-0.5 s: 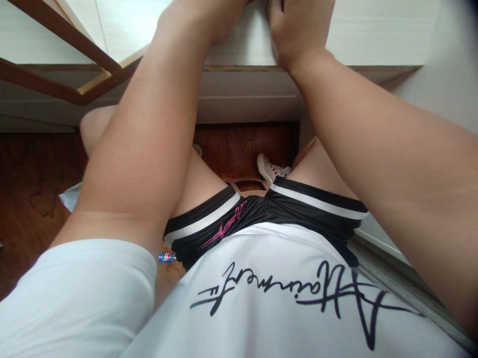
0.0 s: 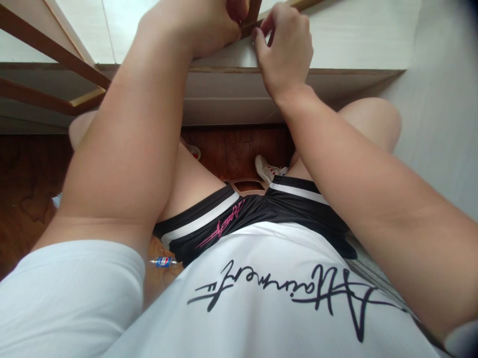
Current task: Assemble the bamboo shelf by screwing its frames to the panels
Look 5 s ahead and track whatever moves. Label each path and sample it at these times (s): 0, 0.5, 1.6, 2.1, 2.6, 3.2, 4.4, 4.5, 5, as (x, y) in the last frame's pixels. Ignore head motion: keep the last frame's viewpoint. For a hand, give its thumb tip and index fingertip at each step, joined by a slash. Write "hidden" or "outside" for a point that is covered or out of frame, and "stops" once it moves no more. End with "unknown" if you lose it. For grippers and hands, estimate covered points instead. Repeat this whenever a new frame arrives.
bamboo shelf: (105, 40) (236, 41) (234, 53) (235, 52) (234, 35) outside outside outside hidden
small metal hex key: hidden hidden (250, 102) (247, 100) (243, 98) (242, 102) (243, 103) (242, 103) (238, 97)
left hand: (234, 35)/(241, 31) (237, 66)/(234, 55) (231, 65)/(238, 59) (230, 60)/(235, 59) (216, 43)/(228, 51) (219, 45)/(225, 58) (220, 43)/(225, 59) (219, 45)/(225, 59) (219, 41)/(221, 53)
right hand: (258, 29)/(266, 34) (254, 63)/(247, 79) (247, 57)/(241, 78) (246, 48)/(239, 76) (244, 46)/(233, 75) (246, 47)/(231, 71) (241, 53)/(233, 74) (238, 54)/(234, 74) (238, 60)/(230, 68)

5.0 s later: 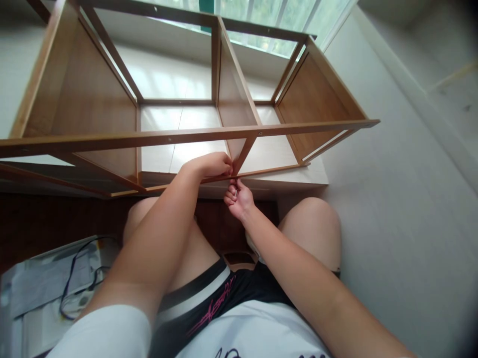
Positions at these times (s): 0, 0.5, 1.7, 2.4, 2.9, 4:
bamboo shelf: (213, 109) (213, 111) (223, 117) (227, 121) stops
small metal hex key: (236, 195) hidden hidden (252, 200) (252, 203) (243, 211)
left hand: (229, 174)/(229, 177) (228, 173)/(229, 177) (215, 180)/(218, 185) (249, 213)/(243, 215) (254, 210)/(248, 213) (179, 313)/(174, 313)
right hand: (237, 178)/(233, 183) (236, 175)/(236, 183) (236, 183)/(235, 186) (256, 196)/(251, 195) (260, 197)/(256, 194) (249, 213)/(248, 223)

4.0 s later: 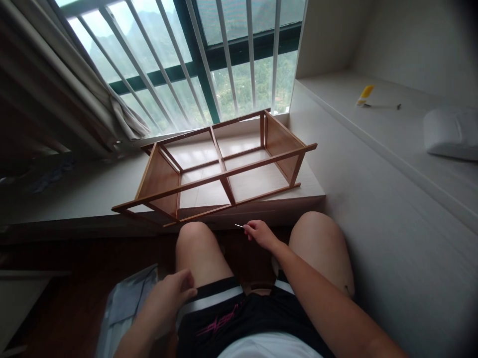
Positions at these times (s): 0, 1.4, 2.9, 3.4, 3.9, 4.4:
small metal hex key: (240, 226) (247, 235) (238, 217) stops
left hand: (192, 292)/(190, 292) (234, 234)/(231, 236) (238, 212)/(241, 214) stops
right hand: (244, 227)/(246, 235) (250, 234)/(253, 244) (239, 218)/(240, 225) stops

